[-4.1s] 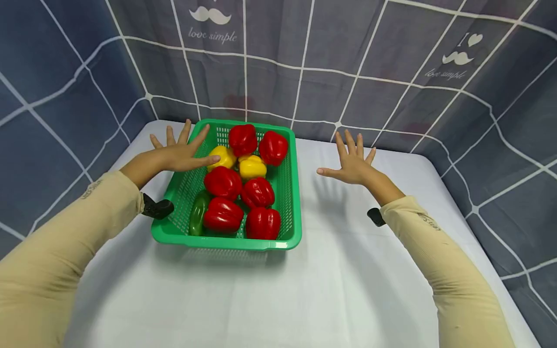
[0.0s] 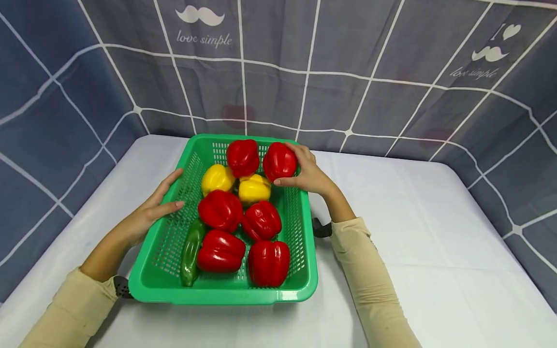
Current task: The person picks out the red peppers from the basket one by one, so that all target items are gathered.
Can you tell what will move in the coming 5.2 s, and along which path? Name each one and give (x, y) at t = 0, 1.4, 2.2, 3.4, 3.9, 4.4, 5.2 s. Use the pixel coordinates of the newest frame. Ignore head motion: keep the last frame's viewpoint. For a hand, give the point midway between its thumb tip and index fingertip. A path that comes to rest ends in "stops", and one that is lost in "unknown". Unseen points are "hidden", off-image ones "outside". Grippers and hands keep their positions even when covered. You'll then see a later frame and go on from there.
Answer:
red bell pepper: (279, 162) (314, 149) (323, 160) (318, 171) (319, 173) (319, 175) (320, 178)
right hand: (277, 161) (314, 149) (322, 158) (315, 170) (317, 172) (319, 175) (323, 176)

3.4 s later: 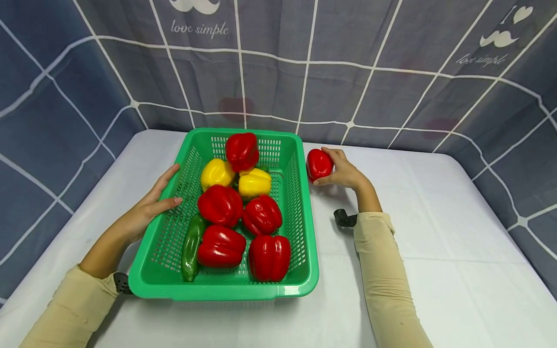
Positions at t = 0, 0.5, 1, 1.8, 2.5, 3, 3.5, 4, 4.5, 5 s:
red bell pepper: (319, 165) (320, 167) (320, 170) (321, 173) (322, 174) (320, 176) (313, 180) stops
right hand: (316, 164) (318, 166) (320, 169) (324, 170) (324, 170) (321, 170) (322, 166) (323, 161) (319, 149) (304, 135)

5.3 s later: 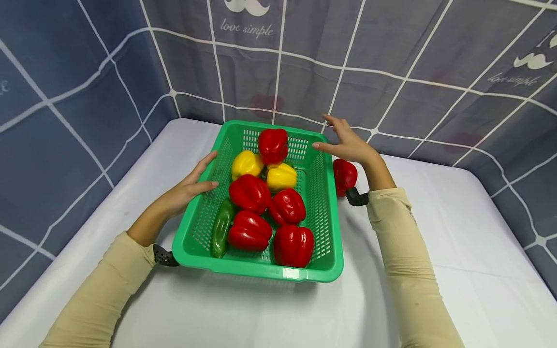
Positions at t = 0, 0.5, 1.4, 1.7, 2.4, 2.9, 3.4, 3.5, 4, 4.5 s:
red bell pepper: (272, 146) (272, 146) (272, 146) (272, 146) (275, 144) (283, 140) (297, 136) (301, 135) (325, 136) (348, 143)
right hand: (317, 129) (292, 132) (274, 144) (273, 143) (276, 140) (284, 136) (298, 133) (304, 132) (329, 134) (354, 142)

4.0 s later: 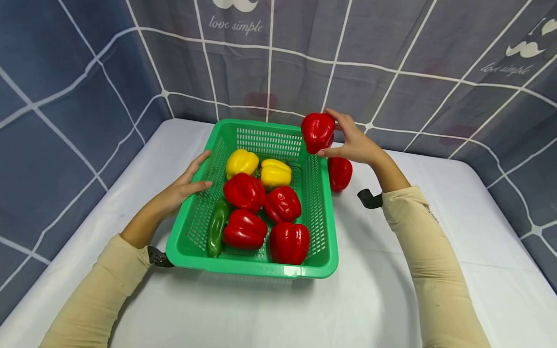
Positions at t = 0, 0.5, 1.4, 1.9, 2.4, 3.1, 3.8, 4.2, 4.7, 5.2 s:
red bell pepper: (318, 132) (342, 139) (370, 151) (377, 162) (375, 169) (374, 174) stops
right hand: (322, 130) (347, 137) (375, 149) (382, 162) (379, 169) (377, 175) stops

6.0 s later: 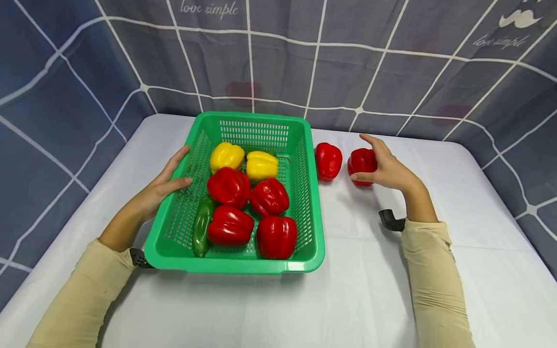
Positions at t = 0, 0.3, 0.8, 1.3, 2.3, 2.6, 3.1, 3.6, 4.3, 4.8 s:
red bell pepper: (270, 197) (270, 197) (270, 197) (270, 197) (270, 197) (268, 198) (268, 197) (267, 192) (284, 168) (311, 162)
right hand: (356, 154) (341, 156) (312, 161) (274, 175) (268, 198) (268, 198) (266, 197) (266, 193) (290, 166) (319, 161)

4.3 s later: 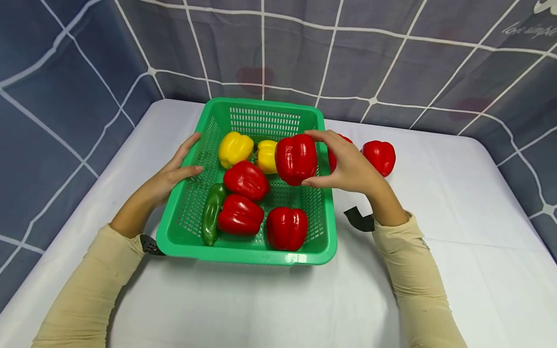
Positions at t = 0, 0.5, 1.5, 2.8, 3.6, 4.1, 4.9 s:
red bell pepper: (296, 159) (325, 154) (350, 169) (340, 183) stops
right hand: (303, 158) (333, 154) (359, 170) (344, 186) (347, 186) (350, 185) (354, 172)

